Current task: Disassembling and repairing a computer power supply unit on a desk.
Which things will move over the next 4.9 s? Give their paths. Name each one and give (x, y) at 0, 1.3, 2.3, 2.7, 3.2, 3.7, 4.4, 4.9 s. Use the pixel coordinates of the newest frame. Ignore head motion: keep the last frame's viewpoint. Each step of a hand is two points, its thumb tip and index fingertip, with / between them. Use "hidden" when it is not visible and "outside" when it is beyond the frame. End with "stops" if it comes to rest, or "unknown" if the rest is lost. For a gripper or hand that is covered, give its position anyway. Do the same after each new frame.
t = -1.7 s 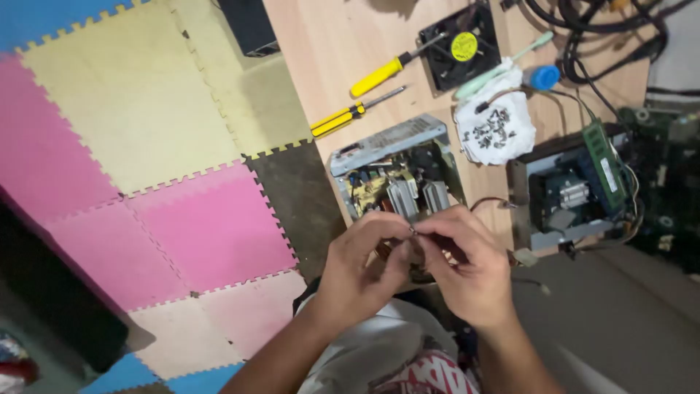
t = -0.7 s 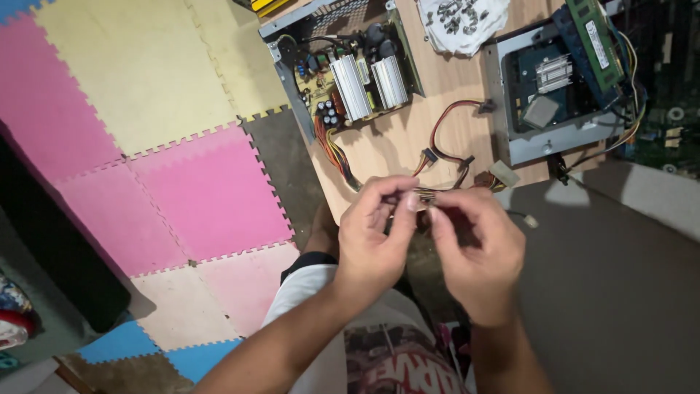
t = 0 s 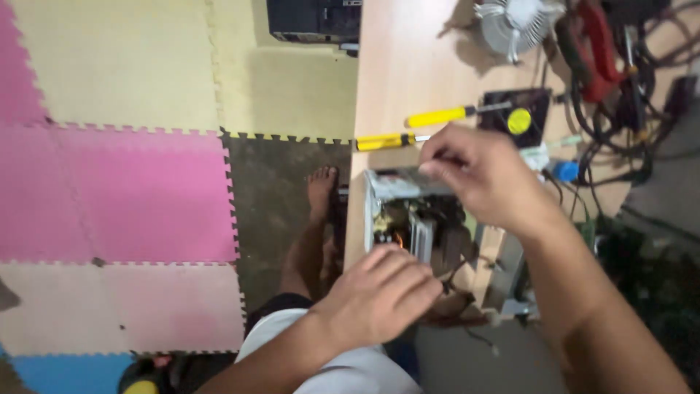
open power supply unit with circuit board and cables: (416, 219) (411, 247) (407, 200) stops
tiny metal nut: hidden hidden hidden (451, 276) (470, 271) (458, 276) (449, 269) hidden
left hand: (419, 304)/(434, 283) (405, 279)/(406, 267) (423, 291)/(433, 273) (451, 287)/(453, 278) (466, 281)/(468, 269) (443, 271)/(443, 265) (477, 295)/(482, 282) (470, 235)/(491, 198)
right hand: (424, 170)/(426, 163) (400, 184)/(392, 184) (501, 281)/(496, 267) (450, 283)/(452, 272) (469, 270)/(478, 267) (467, 286)/(478, 277) (452, 273)/(451, 269) (474, 260)/(479, 262)

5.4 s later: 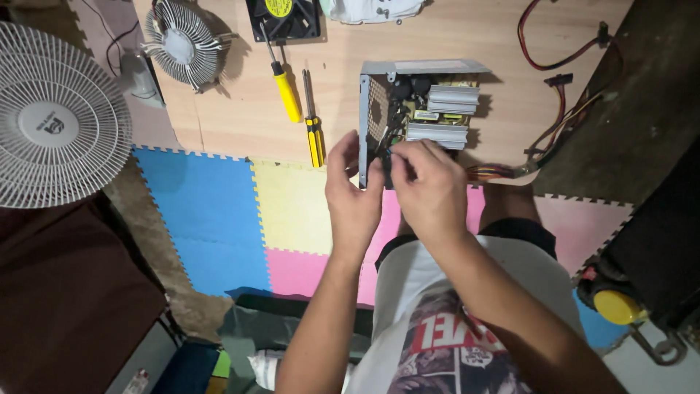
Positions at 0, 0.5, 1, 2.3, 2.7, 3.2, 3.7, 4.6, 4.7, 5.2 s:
open power supply unit with circuit board and cables: (419, 120) (420, 131) (423, 130) (433, 146) (436, 124) (450, 104) (427, 133) (445, 132) stops
left hand: (377, 163)/(349, 133) (384, 195)/(344, 146) (383, 198)/(348, 165) (377, 179)/(340, 158) (387, 176)/(348, 156) (384, 168)/(350, 150) (380, 166)/(344, 150) (383, 169)/(351, 154) (381, 170)/(350, 154) (376, 168)/(348, 152)
right hand: (395, 156)/(397, 147) (391, 191)/(386, 180) (396, 182)/(388, 171) (525, 153)/(526, 150) (465, 193)/(456, 189) (409, 168)/(387, 117) (504, 122)/(494, 113) unknown

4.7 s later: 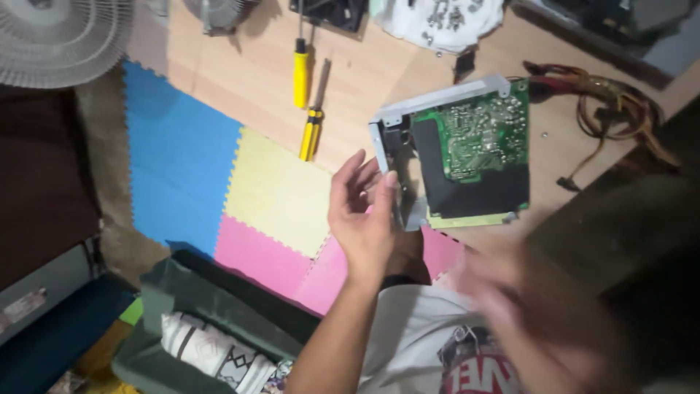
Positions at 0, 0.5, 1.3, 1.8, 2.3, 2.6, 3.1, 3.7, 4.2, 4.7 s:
open power supply unit with circuit board and cables: (454, 153) (455, 150) (455, 148) (450, 148) (448, 153) (449, 152) (449, 149) (491, 125) (468, 134) (450, 145)
left hand: (391, 180)/(361, 155) (387, 176)/(358, 153) (393, 175)/(366, 153) (394, 173)/(357, 154) (399, 181)/(362, 151) (404, 182)/(385, 157) (399, 183)/(367, 157) (405, 184)/(364, 151) (393, 181)/(364, 145) (407, 179)/(398, 142)
right hand: (479, 317)/(469, 267) (382, 206)/(400, 137) (399, 211)/(402, 142) (415, 190)/(397, 141) (427, 185)/(407, 137) (438, 184)/(417, 137) (409, 173)/(397, 146) (437, 141)/(439, 140) (453, 158)/(446, 143) (459, 183)/(446, 158)

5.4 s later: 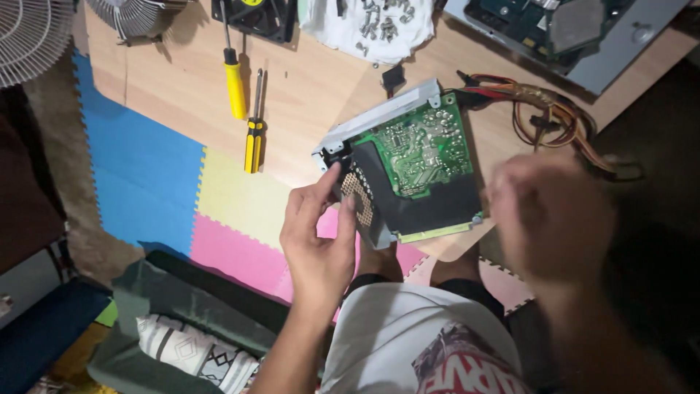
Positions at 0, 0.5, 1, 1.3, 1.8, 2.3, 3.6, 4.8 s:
open power supply unit with circuit board and cables: (402, 166) (409, 164) (413, 165) (409, 158) (409, 158) (409, 158) (401, 152) (405, 152)
tiny metal nut: hidden (363, 219) (362, 219) (352, 220) (353, 230) (354, 239) (337, 170) (344, 178)
left hand: (349, 201)/(335, 165) (334, 212)/(328, 179) (346, 218)/(337, 182) (336, 228)/(325, 204) (341, 231)/(337, 224) (346, 236)/(336, 224) (330, 186)/(314, 165) (332, 184)/(314, 159)
right hand: (490, 180)/(490, 173) (370, 214)/(372, 208) (366, 216)/(366, 204) (373, 219)/(379, 201) (363, 240)/(364, 223) (362, 237)/(354, 236) (340, 169)/(343, 160) (348, 178)/(350, 170)

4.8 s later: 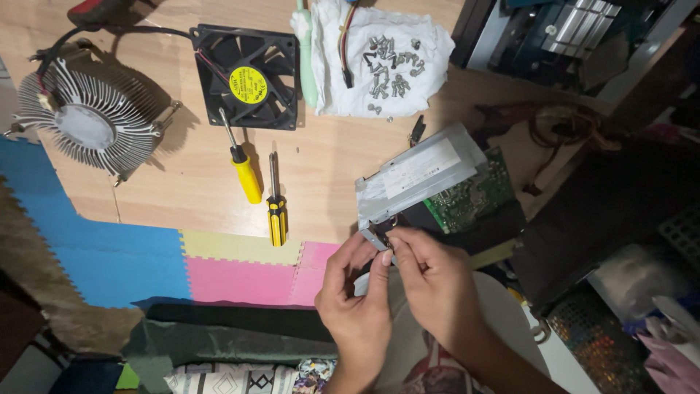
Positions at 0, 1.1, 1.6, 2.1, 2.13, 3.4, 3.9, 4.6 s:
open power supply unit with circuit board and cables: (440, 199) (429, 192) (419, 186) (424, 183) (425, 182) (427, 185) (442, 181) (438, 169)
left hand: (386, 257)/(360, 235) (384, 253)/(349, 231) (382, 248)/(347, 224) (380, 248)/(340, 226) (380, 248)/(339, 226) (382, 246)/(343, 228) (376, 251)/(346, 223) (370, 267)/(331, 217)
right hand: (397, 244)/(393, 233) (398, 272)/(390, 230) (391, 239)/(373, 214) (389, 223)/(376, 199) (388, 221)/(375, 198) (385, 229)/(374, 206) (392, 235)/(374, 216) (387, 229)/(376, 216)

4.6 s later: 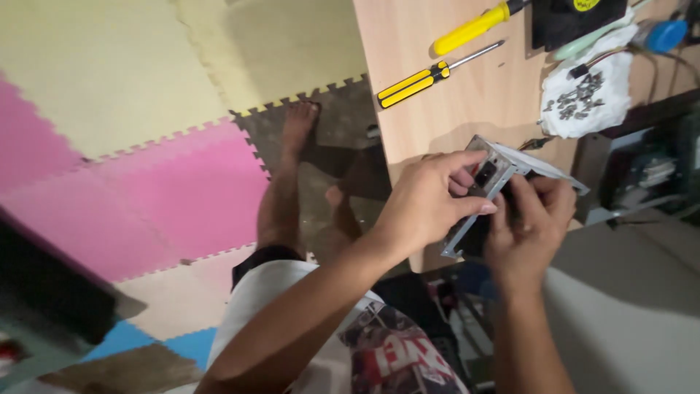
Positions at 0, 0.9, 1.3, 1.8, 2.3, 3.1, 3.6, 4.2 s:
open power supply unit with circuit board and cables: (509, 192) (506, 187) (510, 184) (512, 181) (528, 183) (558, 209) (559, 222) (538, 221)
left hand: (491, 210)/(484, 152) (483, 216)/(475, 164) (482, 214)/(467, 157) (483, 213)/(490, 180) (493, 208)/(492, 175) (522, 193)/(519, 170) (527, 196)/(518, 180) (543, 215)/(541, 197)
right hand: (495, 196)/(512, 181) (496, 200)/(515, 180) (496, 203)/(514, 178) (498, 193)/(512, 176) (505, 186)/(518, 170) (546, 231)/(535, 193) (590, 254)/(605, 237) (550, 228)/(555, 214)

